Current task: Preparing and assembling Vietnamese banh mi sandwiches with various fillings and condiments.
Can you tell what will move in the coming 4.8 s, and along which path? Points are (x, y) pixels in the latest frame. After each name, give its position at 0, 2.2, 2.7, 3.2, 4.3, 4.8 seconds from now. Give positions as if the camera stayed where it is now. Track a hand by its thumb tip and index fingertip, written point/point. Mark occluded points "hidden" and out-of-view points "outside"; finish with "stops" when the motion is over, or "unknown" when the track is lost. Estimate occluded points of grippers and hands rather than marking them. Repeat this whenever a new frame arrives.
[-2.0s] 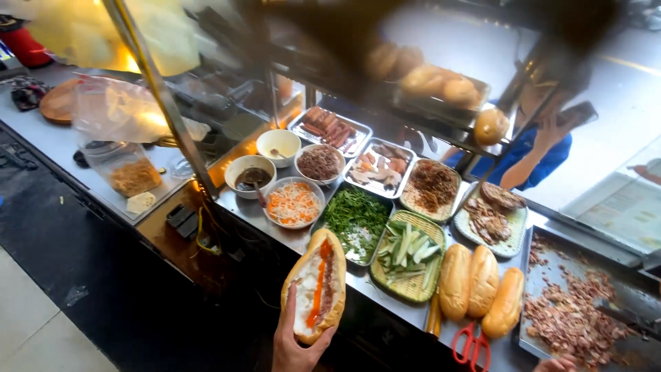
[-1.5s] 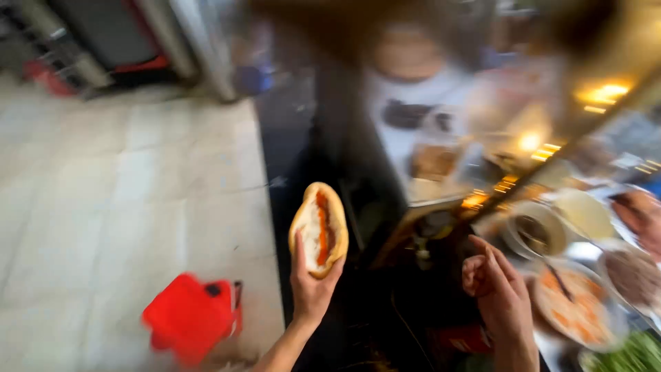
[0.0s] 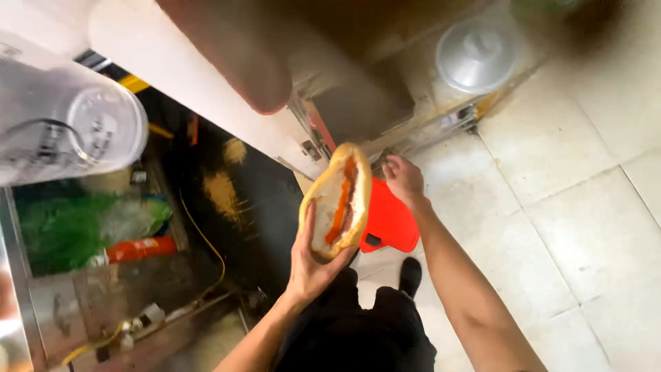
split baguette sandwich: (337, 202) outside (37, 338) outside outside outside
left hand: (351, 250)/(311, 201) (129, 368)/outside (36, 354)/outside (30, 297)/outside (17, 347)/outside outside

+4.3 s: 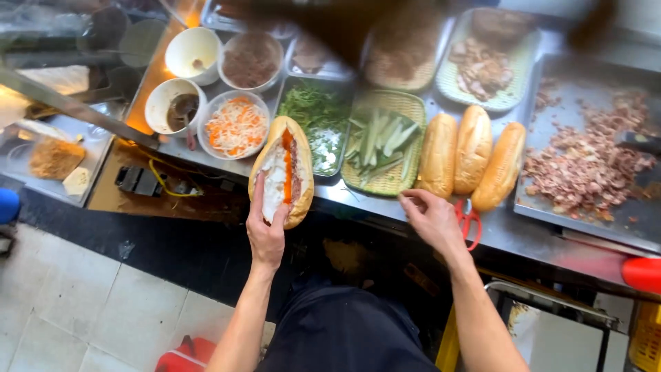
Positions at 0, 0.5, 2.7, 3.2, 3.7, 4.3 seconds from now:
split baguette sandwich: (282, 173) (177, 249) outside (31, 265) (176, 184) (223, 144)
metal tongs: hidden hidden hidden (212, 159) (308, 188) (328, 166)
left hand: (282, 207)/(262, 173) (156, 277)/(162, 244) outside (26, 307)/(20, 257) (174, 220)/(163, 174) (234, 179)/(205, 141)
right hand: (403, 199)/(408, 193) (237, 180)/(238, 176) unknown

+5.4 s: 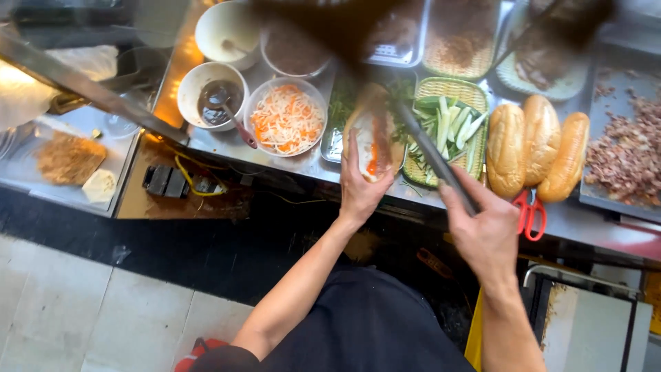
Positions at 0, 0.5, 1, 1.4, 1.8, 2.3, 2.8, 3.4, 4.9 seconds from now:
split baguette sandwich: (373, 132) (380, 120) (376, 116) (388, 131) (412, 132) (383, 133) (395, 129) (422, 134) (425, 123)
metal tongs: (434, 155) (418, 173) (440, 175) (477, 154) (457, 147) (464, 150) (495, 161) (509, 155) (462, 189)
bunch of green herbs: (393, 98) (383, 122) (378, 132) (387, 137) (411, 142) (382, 143) (396, 136) (422, 143) (418, 123)
pale cucumber strip: hidden hidden hidden (449, 120) (431, 116) (392, 123) (396, 115) (413, 120) (427, 117)
left hand: (395, 172)/(351, 128) (404, 165)/(355, 117) (395, 160)/(347, 114) (398, 171)/(360, 124) (423, 174)/(386, 124) (394, 173)/(359, 125) (403, 164)/(369, 123) (447, 172)/(394, 133) (432, 175)/(396, 117)
right hand: (444, 186)/(458, 164) (425, 204)/(439, 181) (435, 192)/(453, 166) (480, 177)/(494, 161) (461, 178)/(476, 163) (467, 175)/(485, 158) (495, 188)/(511, 172) (518, 179)/(527, 159) (477, 219)/(486, 196)

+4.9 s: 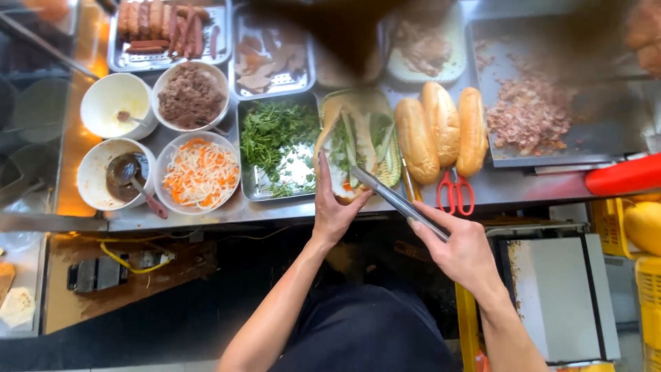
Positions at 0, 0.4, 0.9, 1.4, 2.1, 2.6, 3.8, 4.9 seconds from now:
split baguette sandwich: (347, 148) (402, 135) (457, 117) (458, 113) (464, 111) (457, 106) (171, 223) (91, 267)
metal tongs: (398, 203) (550, 142) (590, 91) (579, 77) (514, 123) (518, 115) (215, 227) outside
sauce ladle with reddish handle: (140, 189) (140, 189) (140, 189) (140, 189) (140, 189) (140, 189) hidden (119, 165)
bunch of green herbs: (340, 151) (394, 132) (449, 116) (450, 111) (451, 118) hidden hidden hidden
pale cucumber strip: (349, 139) (404, 134) (452, 118) (455, 112) (463, 129) (456, 131) hidden hidden
portion of chopped meat: hidden (535, 86) (535, 86) (535, 86) (473, 92) (467, 83) (177, 215) (101, 261)
left hand: (369, 193)/(318, 150) (417, 185)/(371, 131) (473, 163)/(426, 113) (476, 157)/(428, 108) (470, 157)/(435, 100) (467, 155)/(428, 95) (240, 238)/(143, 250) (148, 282)/(63, 287)
right hand: (418, 228)/(421, 203) (534, 168)/(557, 152) (541, 127)/(557, 109) (527, 118)/(541, 99) (496, 166)/(516, 141) (506, 167)/(523, 139) (301, 182)/(296, 152) (141, 163)/(143, 151)

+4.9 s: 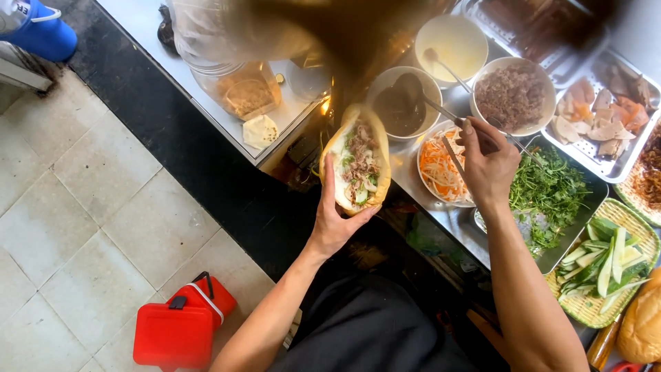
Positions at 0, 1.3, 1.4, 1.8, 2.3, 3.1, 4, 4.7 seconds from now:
split baguette sandwich: (356, 160) (385, 150) (376, 145) (362, 163) (393, 160) (437, 150) (488, 159) (504, 178)
metal tongs: (458, 165) (458, 165) (458, 165) (458, 165) (498, 208) (526, 207) (563, 235) (589, 229)
sauce ladle with reddish handle: (444, 112) (484, 166) (497, 154) (415, 144) stops
portion of chopped meat: (360, 161) (389, 146) (380, 146) (366, 162) (401, 158) (444, 150) (489, 170) hidden
portion of pickled carrot and daikon: hidden hidden hidden hidden (463, 163) (500, 160) (545, 162) (537, 185)
left hand: (376, 211)/(326, 153) (410, 209)/(352, 132) (400, 205)/(343, 131) (379, 215)/(331, 151) (403, 215)/(362, 145) (449, 200)/(407, 128) (498, 211)/(458, 138) (512, 240)/(473, 162)
right hand: (464, 129)/(468, 118) (531, 222)/(533, 213) (534, 216)/(533, 203) (432, 174)/(442, 158) (485, 228)/(505, 211) (504, 227)/(521, 211) (531, 268)/(558, 244) (565, 261)/(597, 239)

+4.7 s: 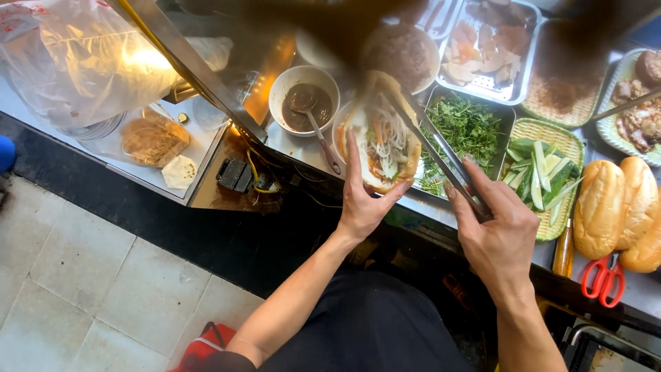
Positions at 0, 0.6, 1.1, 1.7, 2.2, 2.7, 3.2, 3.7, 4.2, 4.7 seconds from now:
split baguette sandwich: (380, 134) (432, 143) (618, 270) outside outside outside outside hidden hidden hidden
metal tongs: (439, 153) (463, 184) (467, 178) stops
sandwich press lid: (620, 355) (620, 355) (620, 355) (620, 355) (620, 355) outside outside outside outside hidden
portion of pickled carrot and daikon: (386, 132) (451, 140) outside hidden hidden hidden hidden hidden hidden hidden
left hand: (411, 187)/(349, 132) (445, 205)/(394, 137) (556, 247)/(549, 206) outside outside outside outside outside outside outside
right hand: (446, 188)/(463, 158) (463, 199)/(480, 185) (642, 314)/(637, 281) outside outside outside outside outside outside (618, 276)/(607, 261)

